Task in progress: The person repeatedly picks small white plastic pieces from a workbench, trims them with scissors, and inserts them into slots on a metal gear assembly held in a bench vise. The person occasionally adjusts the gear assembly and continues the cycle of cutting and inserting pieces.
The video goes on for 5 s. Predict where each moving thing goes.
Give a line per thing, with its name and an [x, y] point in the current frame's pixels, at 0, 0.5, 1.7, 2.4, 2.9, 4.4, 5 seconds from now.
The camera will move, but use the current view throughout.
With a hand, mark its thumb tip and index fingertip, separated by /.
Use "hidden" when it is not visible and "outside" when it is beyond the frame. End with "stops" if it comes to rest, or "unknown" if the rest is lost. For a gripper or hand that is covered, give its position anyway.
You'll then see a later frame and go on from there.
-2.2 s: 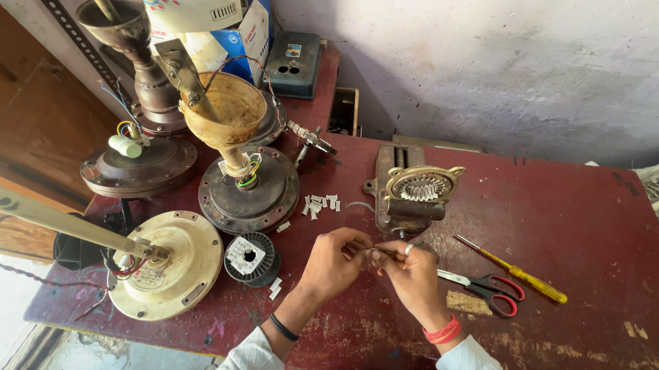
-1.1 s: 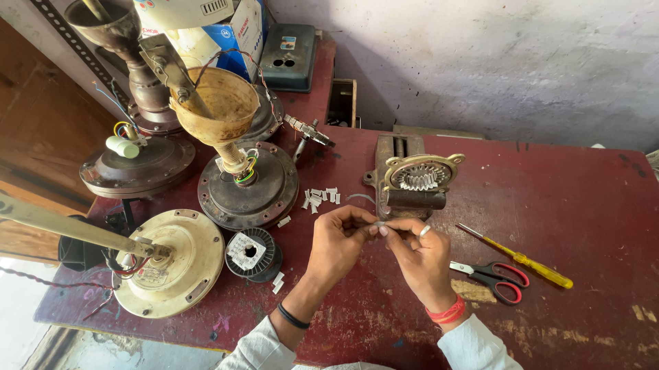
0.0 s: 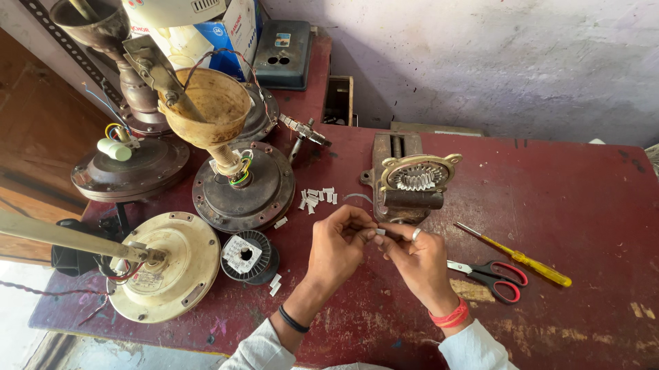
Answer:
small white plastic piece: [380, 232] [408, 204] [397, 185] stops
left hand: [371, 231]/[369, 222] [360, 248]/[356, 236] [360, 254]/[358, 248] [360, 254]/[359, 248] [360, 254]/[359, 249] [399, 191]/[394, 168] [395, 192]/[394, 174]
right hand: [379, 241]/[378, 225] [410, 204]/[409, 207] [398, 186]/[394, 200] [398, 192]/[396, 194] [397, 189]/[394, 195] [396, 201]/[393, 200] [396, 188]/[395, 199]

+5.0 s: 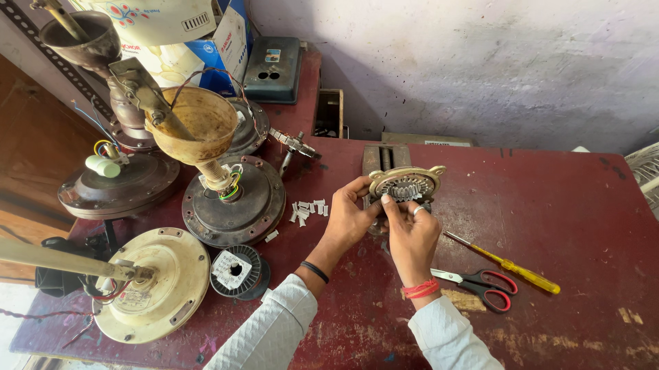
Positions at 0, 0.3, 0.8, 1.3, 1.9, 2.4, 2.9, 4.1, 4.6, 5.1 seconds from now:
left hand: [384, 202]/[384, 184] [385, 202]/[386, 184] [385, 200]/[386, 186] [383, 199]/[387, 188] [383, 196]/[386, 183] [383, 198]/[387, 187] [384, 199]/[382, 183] [387, 202]/[378, 177] [387, 201]/[382, 184] [344, 270]/[349, 258]
right hand: [386, 199]/[385, 209] [388, 201]/[385, 206] [388, 202]/[385, 206] [390, 200]/[386, 205] [387, 201]/[385, 200] [388, 202]/[386, 200] [391, 200]/[387, 202] [389, 220]/[387, 218] [418, 248]/[418, 248] [415, 265]/[417, 262]

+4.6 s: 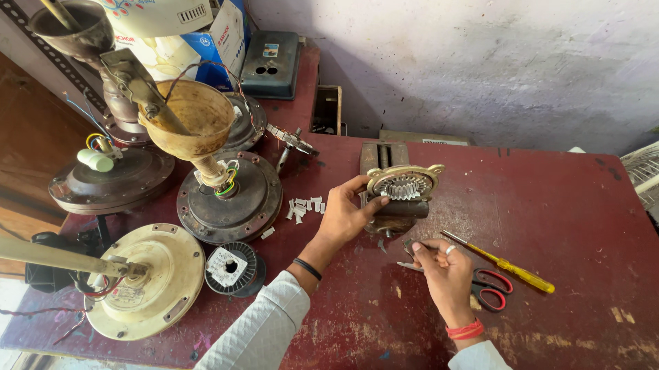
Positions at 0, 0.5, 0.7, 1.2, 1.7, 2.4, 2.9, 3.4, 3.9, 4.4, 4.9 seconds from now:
small white plastic piece: hidden [265, 289] [278, 296] [309, 314] [322, 281] [337, 240] [343, 247] [342, 247] [350, 252] stops
small white plastic piece: hidden [264, 299] [278, 298] [307, 298] [312, 302] stops
thin metal blade strip: [410, 250] [405, 261] [406, 259] [413, 253] [409, 255] [343, 241] [349, 248] [349, 246] [368, 252] [406, 269] [410, 271]
left hand: [386, 198]/[381, 181] [342, 267]/[347, 255] [301, 281]/[302, 266] [315, 300]/[310, 275] [313, 261]/[317, 247] [334, 243]/[337, 233] [339, 241]/[339, 234] [340, 249]/[343, 240] [341, 251]/[343, 246] [344, 251]/[340, 249] [345, 248]/[343, 237]
right hand: [417, 246]/[416, 245] [413, 262]/[415, 259] [409, 263]/[411, 261] [413, 258]/[416, 256] [413, 257]/[417, 255] [349, 255]/[348, 240] [348, 251]/[347, 233] [351, 248]/[353, 239] [371, 253]/[374, 240] [408, 275]/[406, 258] [413, 277]/[417, 263]

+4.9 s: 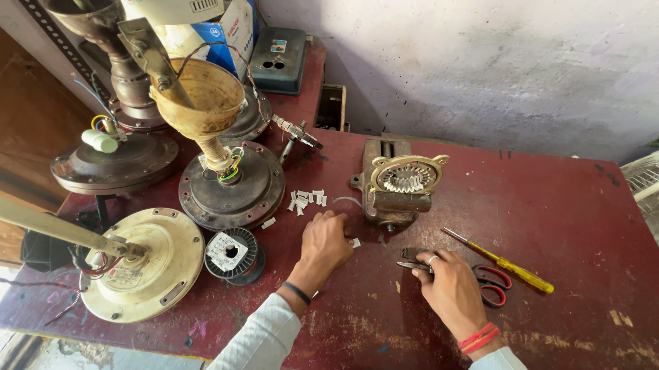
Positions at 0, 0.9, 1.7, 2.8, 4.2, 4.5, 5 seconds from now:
thin metal blade strip: [412, 265] [362, 245] stops
red and black scissors: [478, 280] [430, 257] [425, 261] [431, 269] [428, 265] stops
right hand: [415, 271]/[420, 258] [374, 253]/[371, 249] [381, 259]/[367, 246] [383, 258]/[367, 241] [381, 257]/[363, 240] [381, 258]/[365, 242] [381, 265]/[366, 249]

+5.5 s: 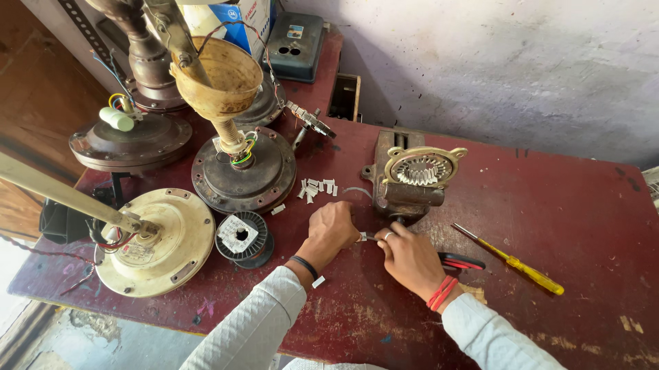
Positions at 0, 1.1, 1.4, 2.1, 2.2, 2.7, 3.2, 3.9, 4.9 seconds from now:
thin metal blade strip: [371, 237] [372, 232] [371, 232] [398, 233] [411, 228] [409, 248] [370, 241] [367, 236] [368, 234]
red and black scissors: [445, 260] [434, 234] [430, 240] [498, 306] [498, 306] [498, 306] [448, 283] [432, 255] [432, 255]
left hand: [355, 236]/[348, 220] [364, 229]/[353, 213] [360, 229]/[356, 215] [357, 242]/[364, 236] [351, 244]/[366, 232] [361, 248]/[354, 223] [352, 240]/[350, 234] [349, 235]/[351, 230] [348, 238]/[365, 230]
right hand: [383, 243]/[381, 239] [384, 235]/[385, 235] [380, 233]/[384, 233] [404, 240]/[407, 236] [416, 234]/[419, 231] [415, 255]/[413, 252] [377, 244]/[381, 245] [377, 245]/[372, 235] [384, 253]/[373, 233]

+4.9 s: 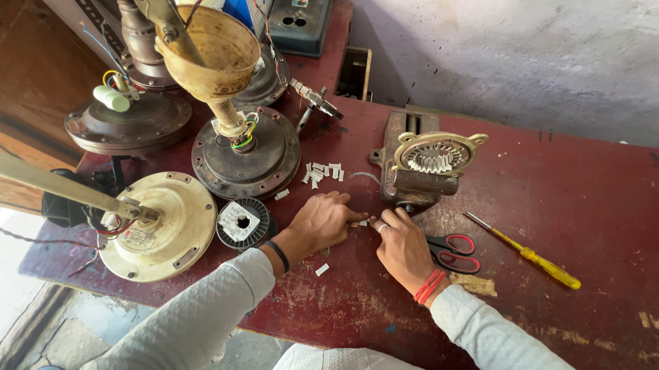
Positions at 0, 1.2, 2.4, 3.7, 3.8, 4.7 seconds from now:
small white plastic piece: [361, 223] [366, 228] [365, 227] [350, 231] [349, 231] [349, 221]
thin metal blade strip: [370, 221] [372, 229] [371, 229] [381, 229] [380, 229] [370, 229]
red and black scissors: [435, 246] [439, 263] [439, 270] stops
left hand: [349, 224]/[367, 216] [353, 247]/[369, 207] [354, 243]/[363, 212] [348, 221]/[348, 210] [354, 218]/[350, 210] [343, 222]/[343, 208]
right hand: [386, 241]/[375, 219] [386, 248]/[381, 231] [384, 250]/[379, 233] [394, 241]/[390, 233] [392, 241]/[390, 233] [390, 247]/[381, 229]

